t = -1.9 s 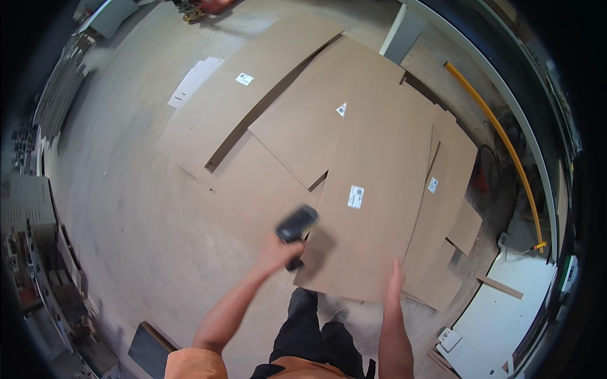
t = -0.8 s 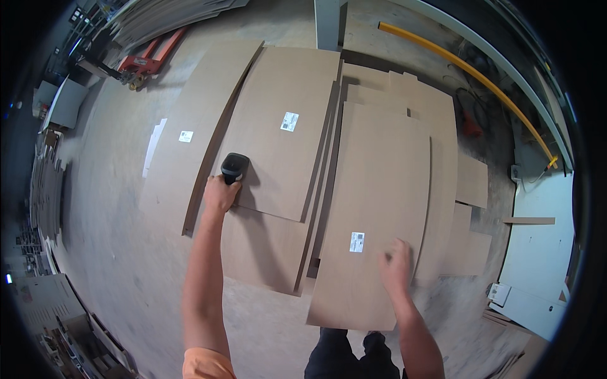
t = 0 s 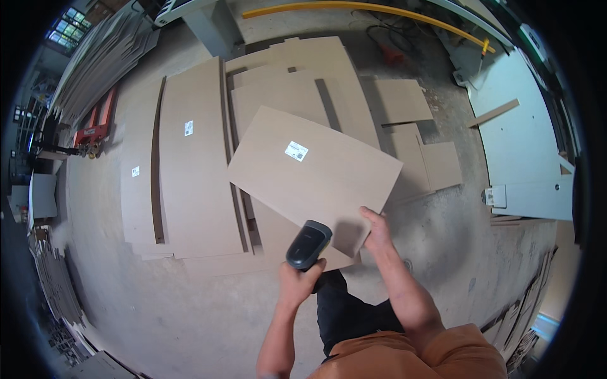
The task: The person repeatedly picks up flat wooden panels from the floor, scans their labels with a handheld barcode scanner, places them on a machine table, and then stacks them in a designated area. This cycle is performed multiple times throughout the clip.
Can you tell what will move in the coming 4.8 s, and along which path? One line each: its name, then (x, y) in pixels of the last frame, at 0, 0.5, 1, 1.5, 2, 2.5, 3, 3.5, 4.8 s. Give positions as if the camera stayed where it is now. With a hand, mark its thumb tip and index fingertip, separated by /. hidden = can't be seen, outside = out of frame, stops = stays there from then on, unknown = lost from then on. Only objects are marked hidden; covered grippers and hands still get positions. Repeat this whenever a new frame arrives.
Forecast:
black handheld barcode scanner: (308, 245) (503, 245) (544, 183) (535, 124) (514, 75) (443, 16) outside outside outside
small rectangular wooden panel: (313, 180) (528, 237) (552, 197) (552, 126) (527, 45) outside outside outside outside
large square wooden panel with corner holes: hidden hidden (473, 5) (473, 5) (473, 5) (473, 5) (473, 5) (473, 5) (460, 2)
yellow air blow gun with hose: (485, 47) (485, 47) (485, 47) (485, 47) (485, 47) (478, 51) (473, 53) (511, 70) (483, 50)
left hand: (321, 262)/(315, 260) (501, 269)/(496, 267) (545, 198)/(541, 193) (539, 138)/(535, 133) (520, 83)/(516, 85) (447, 21)/(446, 26) outside/(425, 3) outside/(431, 4) outside
right hand: (363, 210)/(359, 204) (518, 271)/(514, 258) (540, 236)/(538, 227) (547, 165)/(543, 158) (512, 72)/(507, 69) (474, 57)/(478, 61) (472, 51)/(475, 54) (513, 67)/(511, 67) (494, 30)/(497, 29)

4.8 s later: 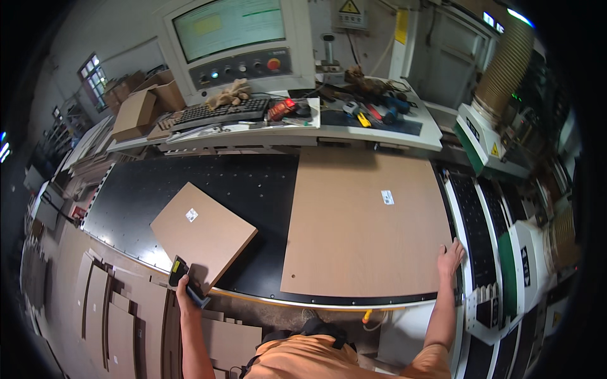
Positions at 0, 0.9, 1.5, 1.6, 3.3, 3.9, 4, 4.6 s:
black handheld barcode scanner: (179, 272) (237, 254) (170, 240) (169, 240) (246, 352) outside outside hidden
small rectangular wooden panel: (203, 234) (276, 210) (376, 185) (380, 184) (380, 184) (380, 184) (380, 184) hidden
large square wooden panel with corner holes: (365, 221) (207, 192) (207, 192) (207, 192) (206, 247) outside outside hidden
left hand: (185, 275)/(190, 278) (248, 263)/(246, 256) (179, 241)/(185, 248) (179, 240)/(185, 247) (260, 358)/(257, 353) outside outside unknown
right hand: (446, 246)/(456, 240) (335, 239)/(332, 236) (378, 241)/(393, 222) (367, 244)/(383, 223) (334, 200)/(341, 182) (332, 299)/(341, 296) (314, 325)/(323, 324) outside

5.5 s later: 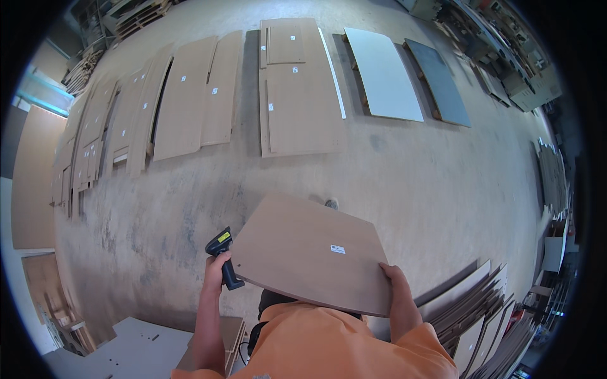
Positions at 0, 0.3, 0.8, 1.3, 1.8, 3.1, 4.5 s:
black handheld barcode scanner: (220, 243) (252, 174) (278, 160) (271, 151) (258, 114) (297, 134) (394, 237)
large square wooden panel with corner holes: (313, 254) (327, 192) (329, 151) (331, 163) (315, 149) (304, 111) (304, 111)
narrow wooden strip: (271, 116) (271, 116) (271, 116) (268, 117) (267, 96) (326, 68) hidden
left hand: (227, 252)/(231, 256) (260, 179)/(262, 187) (281, 161)/(279, 167) (275, 155)/(268, 154) (261, 122)/(258, 121) (310, 136)/(305, 140) (386, 242)/(382, 234)
right hand: (379, 263)/(384, 273) (388, 198)/(395, 208) (392, 151)/(397, 165) (396, 158)/(397, 172) (379, 149)/(380, 163) (332, 78)/(329, 83) (329, 270)/(325, 269)

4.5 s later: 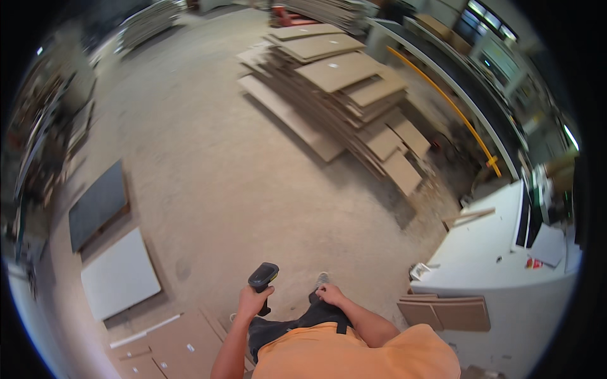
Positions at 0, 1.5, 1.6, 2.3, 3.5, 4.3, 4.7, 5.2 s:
black handheld barcode scanner: (263, 277) (357, 125) (374, 134) (436, 145) (482, 119) (482, 110) (478, 122) (453, 96)
long rectangular wooden panel: (339, 71) (375, 66) (379, 69) (476, 99) (498, 113) (499, 114) (495, 108) (470, 92)
left hand: (273, 287)/(266, 289) (367, 122)/(365, 124) (379, 128)/(375, 130) (446, 147)/(441, 145) (484, 117)/(481, 116) (486, 111)/(484, 112) (483, 123)/(481, 126) (457, 100)/(456, 103)
right hand: (319, 292)/(320, 293) (371, 118)/(368, 126) (379, 126)/(376, 136) (476, 158)/(475, 167) (500, 160)/(498, 164) (498, 154)/(496, 158) (488, 142)/(486, 144) (501, 142)/(501, 143)

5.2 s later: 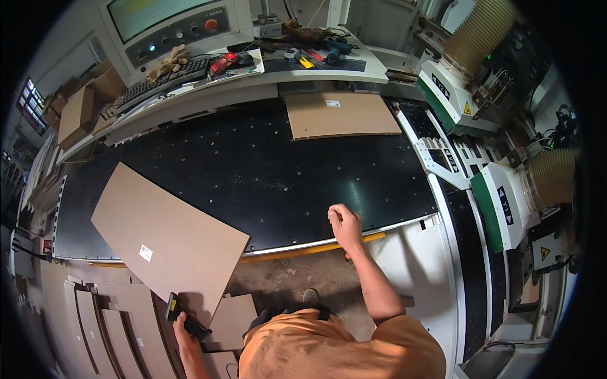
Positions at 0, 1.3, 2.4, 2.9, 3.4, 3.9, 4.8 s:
black handheld barcode scanner: (175, 308) (223, 212) (139, 225) stops
long rectangular wooden panel: (169, 242) (226, 160) (260, 140) stops
left hand: (185, 314)/(191, 314) (236, 216)/(233, 211) (152, 143)/(140, 147) (209, 74)/(203, 72) stops
right hand: (332, 211)/(332, 210) (316, 152)/(312, 151) (258, 67)/(258, 56) (237, 67)/(241, 58) (242, 70)/(241, 61) (240, 71)/(239, 62) unknown

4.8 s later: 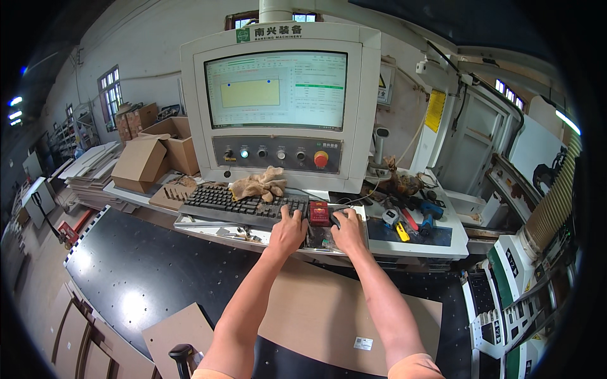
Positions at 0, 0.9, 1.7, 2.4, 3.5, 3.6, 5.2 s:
black handheld barcode scanner: (181, 354) (190, 360) (163, 337) (160, 337) (168, 370) (170, 378) hidden
small rectangular wooden panel: (178, 338) (178, 338) (178, 338) (178, 338) (254, 369) (257, 371) hidden
long rectangular wooden panel: (340, 317) (348, 326) (374, 313) (383, 301) (408, 298) (407, 296) hidden
left hand: (306, 221)/(298, 215) (194, 353)/(186, 351) (173, 349)/(168, 346) (170, 347)/(166, 348) outside outside unknown

